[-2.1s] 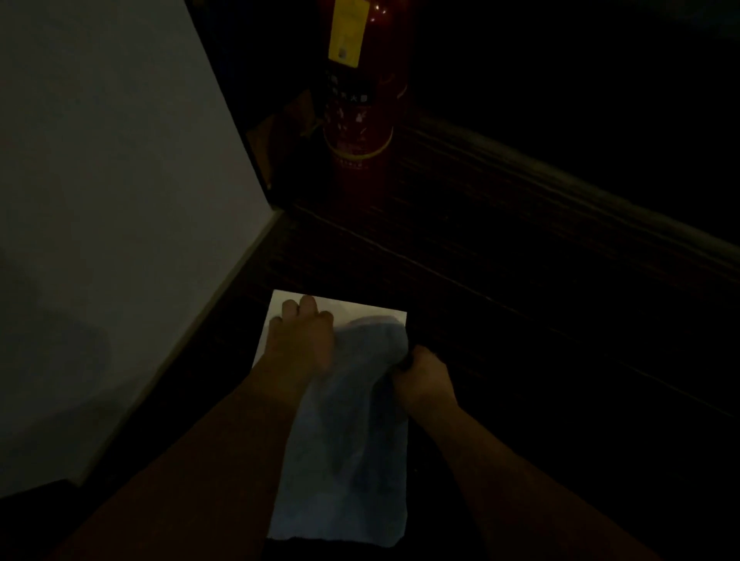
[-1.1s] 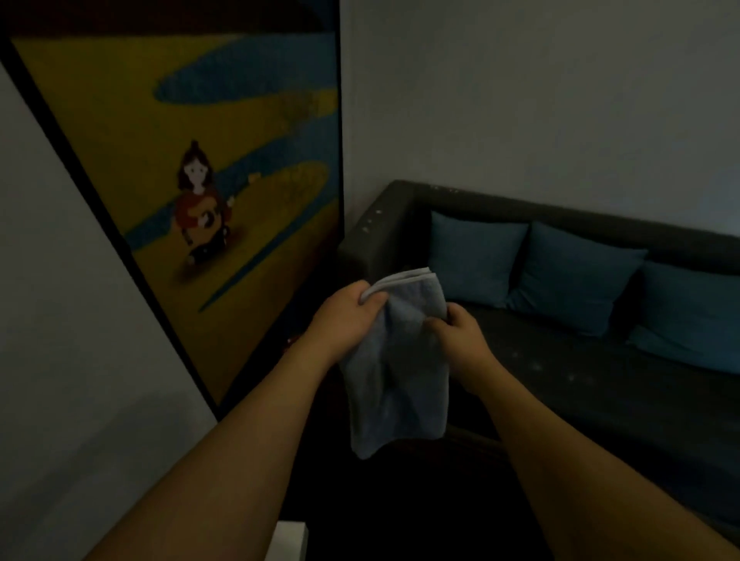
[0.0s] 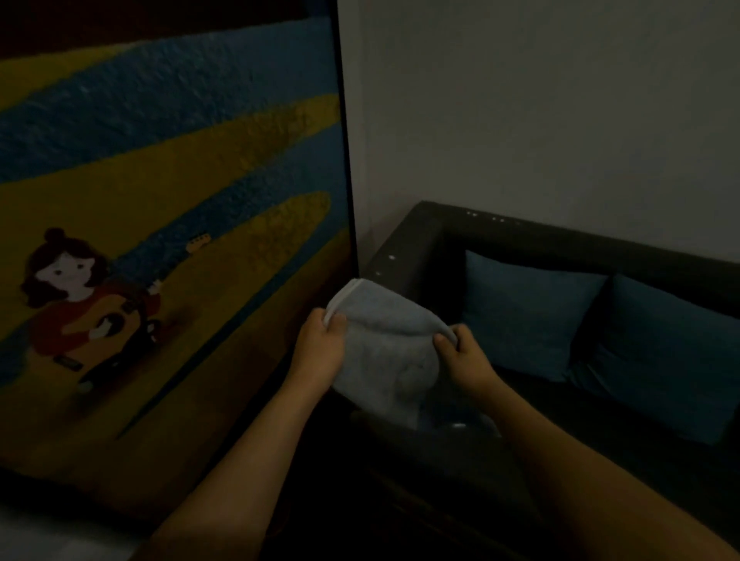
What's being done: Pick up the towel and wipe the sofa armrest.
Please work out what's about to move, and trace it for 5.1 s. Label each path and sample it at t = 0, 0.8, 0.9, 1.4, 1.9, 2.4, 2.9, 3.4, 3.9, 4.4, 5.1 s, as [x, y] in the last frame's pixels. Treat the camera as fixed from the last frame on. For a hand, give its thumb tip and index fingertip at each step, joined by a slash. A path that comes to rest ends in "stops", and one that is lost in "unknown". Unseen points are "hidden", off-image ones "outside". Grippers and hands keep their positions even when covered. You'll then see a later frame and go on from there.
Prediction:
light blue-grey towel: [393, 359] [382, 274] [376, 279] [373, 290] [369, 278] [368, 272] [371, 274] [380, 270] [371, 264] [371, 264] [387, 261]
left hand: [339, 307]/[344, 314] [347, 281]/[343, 270] [352, 294]/[348, 286] [379, 295]/[374, 284] [364, 286]/[355, 280] [361, 281]/[351, 279] [373, 284]/[369, 278] [399, 286]/[392, 262] [373, 270]/[364, 257] [387, 266]/[373, 255] [399, 272]/[387, 256]
right hand: [437, 332]/[438, 338] [406, 270]/[402, 264] [395, 273]/[395, 269] [394, 278]/[409, 283] [384, 266]/[391, 265] [376, 252]/[379, 254] [379, 256]/[385, 248] [404, 248]/[414, 239] [402, 245]/[407, 235] [394, 247]/[404, 239] [391, 243]/[389, 235]

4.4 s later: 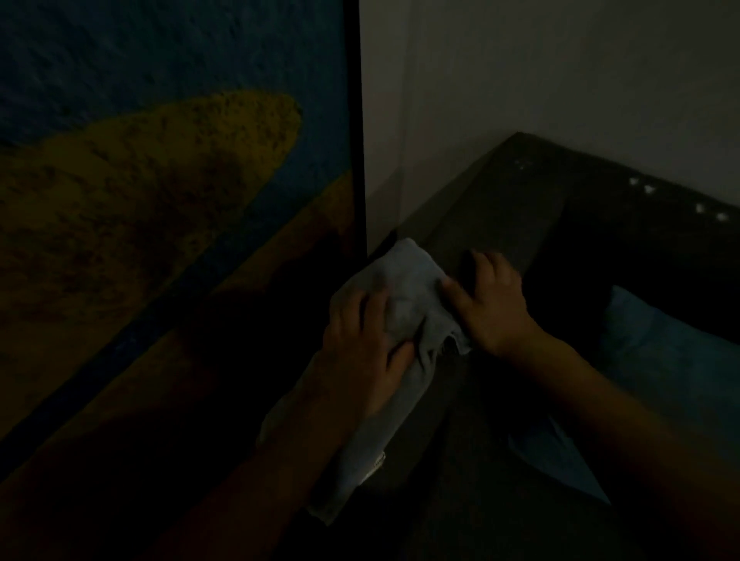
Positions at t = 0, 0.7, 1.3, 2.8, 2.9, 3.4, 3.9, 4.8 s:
light blue-grey towel: [370, 364] [416, 350] [413, 343] [417, 319] [448, 312] [441, 305] [483, 291] [481, 270]
left hand: [417, 346]/[385, 297] [447, 355]/[422, 298] [434, 357]/[414, 301] [424, 308]/[416, 275] [470, 300]/[461, 266] [441, 293]/[434, 260] [512, 278]/[498, 258] [518, 250]/[503, 229]
right hand: [445, 278]/[471, 248] [437, 262]/[434, 231] [437, 253]/[429, 239] [456, 224]/[465, 227] [503, 222]/[513, 223] [463, 227]/[464, 224] [532, 226]/[549, 225] [533, 201]/[554, 188]

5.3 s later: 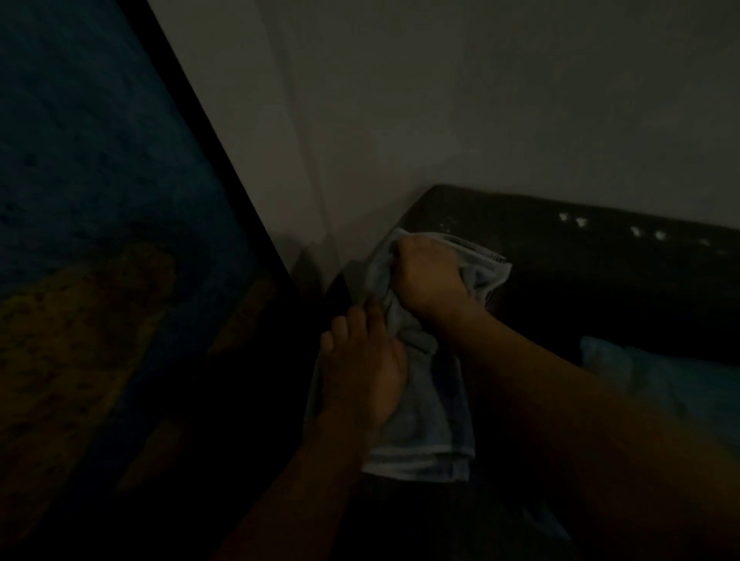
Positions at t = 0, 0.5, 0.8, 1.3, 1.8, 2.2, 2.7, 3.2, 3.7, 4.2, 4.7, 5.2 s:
light blue-grey towel: [405, 353] [407, 351] [412, 351] [481, 279] [482, 274] [467, 276] [444, 281] [436, 276] [437, 271] [436, 269] [433, 270] [445, 271]
left hand: [391, 340]/[369, 317] [394, 337]/[372, 309] [397, 327]/[376, 303] [494, 266]/[489, 242] [492, 256]/[487, 227] [471, 251]/[473, 231] [447, 251]/[434, 232] [435, 240]/[411, 234] [449, 230]/[428, 225] [433, 238]/[416, 231] [446, 237]/[431, 238] [451, 235]/[441, 236]
right hand: [393, 261]/[401, 249] [396, 250]/[403, 255] [394, 264]/[399, 261] [534, 203]/[535, 195] [506, 209]/[519, 203] [490, 199]/[494, 205] [450, 199]/[449, 201] [419, 198]/[421, 202] [450, 205]/[440, 187] [442, 210]/[428, 194] [444, 222]/[432, 188] [449, 223]/[439, 199]

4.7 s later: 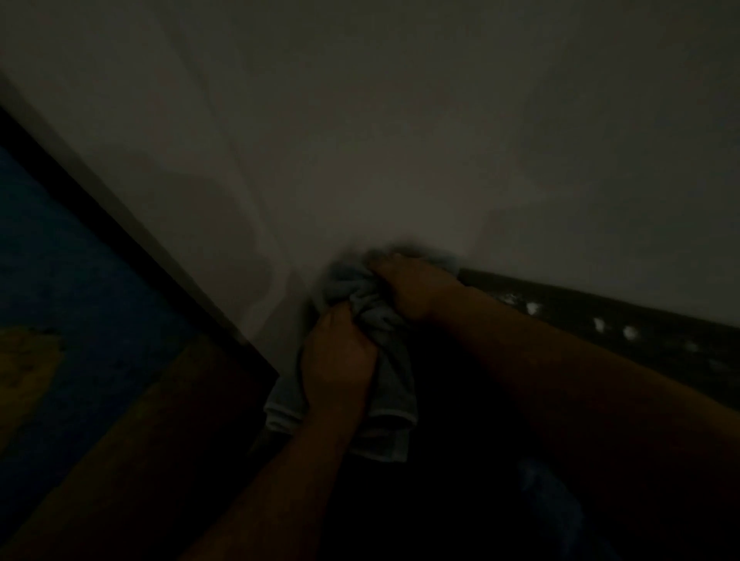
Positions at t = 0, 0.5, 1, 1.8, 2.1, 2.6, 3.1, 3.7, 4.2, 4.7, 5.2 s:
light blue-grey towel: [356, 353] [372, 354] [268, 387] [386, 348] [406, 342] [525, 363] [565, 376] [705, 404] [614, 376] [629, 390] [717, 415]
left hand: [364, 319]/[358, 316] [371, 317]/[368, 314] [257, 344]/[267, 338] [394, 310]/[377, 288] [473, 307]/[459, 278] [573, 301]/[532, 296] [612, 362]/[565, 298] [738, 364]/[690, 347] [609, 296]/[562, 289] [642, 327]/[612, 314] outside/[710, 335]
right hand: [374, 298]/[367, 259] [384, 298]/[383, 269] [269, 311]/[268, 300] [475, 311]/[482, 280] outside outside outside outside outside outside outside

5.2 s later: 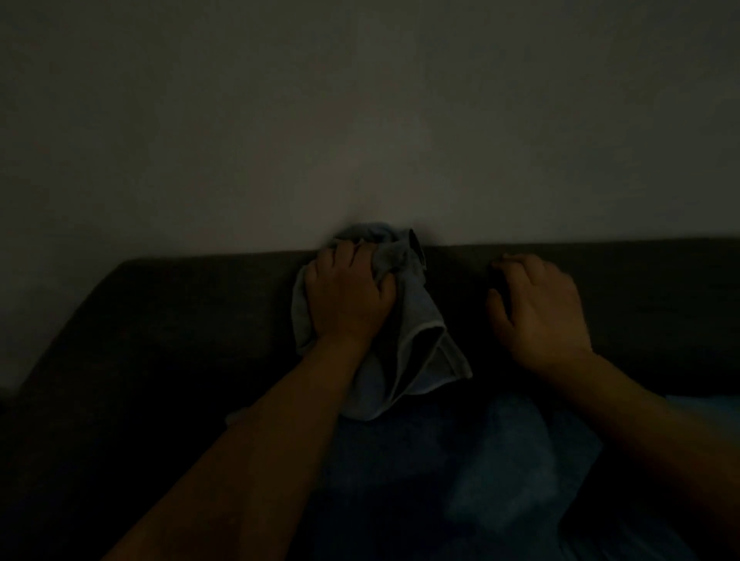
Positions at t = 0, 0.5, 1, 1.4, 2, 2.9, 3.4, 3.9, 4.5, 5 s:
light blue-grey towel: [376, 322] [373, 323] [449, 323] [319, 306] [405, 310] [433, 309] [563, 306] [391, 308] [598, 307] [598, 304]
left hand: [384, 273]/[368, 260] [383, 267]/[362, 263] [469, 277]/[444, 266] [257, 247]/[227, 218] [431, 267]/[391, 254] [463, 267]/[421, 256] [620, 255]/[556, 248] [406, 268]/[328, 256] [641, 274]/[589, 269] [631, 272]/[571, 258]
right hand: [494, 289]/[505, 271] [559, 293]/[556, 262] [562, 296]/[558, 261] [561, 295]/[560, 262] [561, 297]/[559, 262] [707, 296]/[703, 264] [712, 299]/[702, 264] [712, 302]/[702, 265] [728, 289]/[710, 262] outside

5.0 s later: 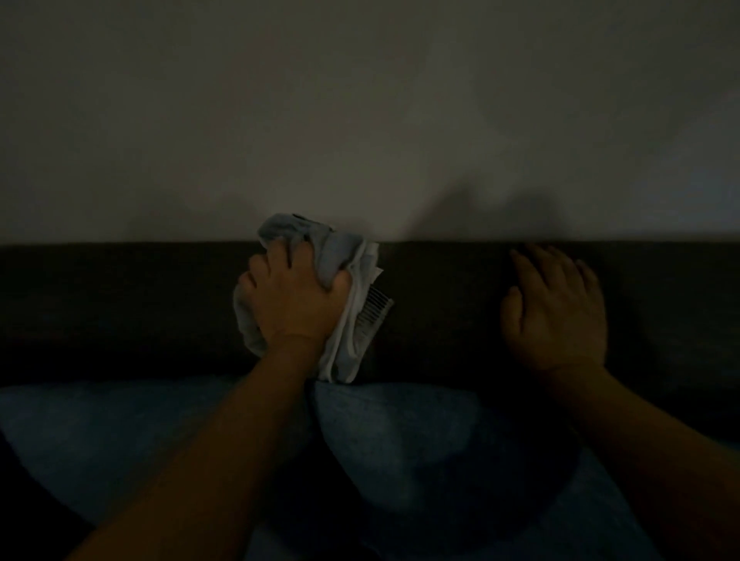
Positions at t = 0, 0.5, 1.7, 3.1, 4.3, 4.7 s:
light blue-grey towel: [314, 298] [432, 307] [398, 308] [395, 304] [567, 308] [682, 311]
left hand: [336, 270]/[302, 255] [475, 282]/[436, 275] [431, 280]/[392, 266] [415, 263]/[361, 260] [604, 253]/[550, 249] [714, 239]/[630, 245]
right hand: [509, 287]/[519, 256] [517, 291]/[523, 260] [520, 291]/[526, 261] [673, 311]/[672, 265] outside outside

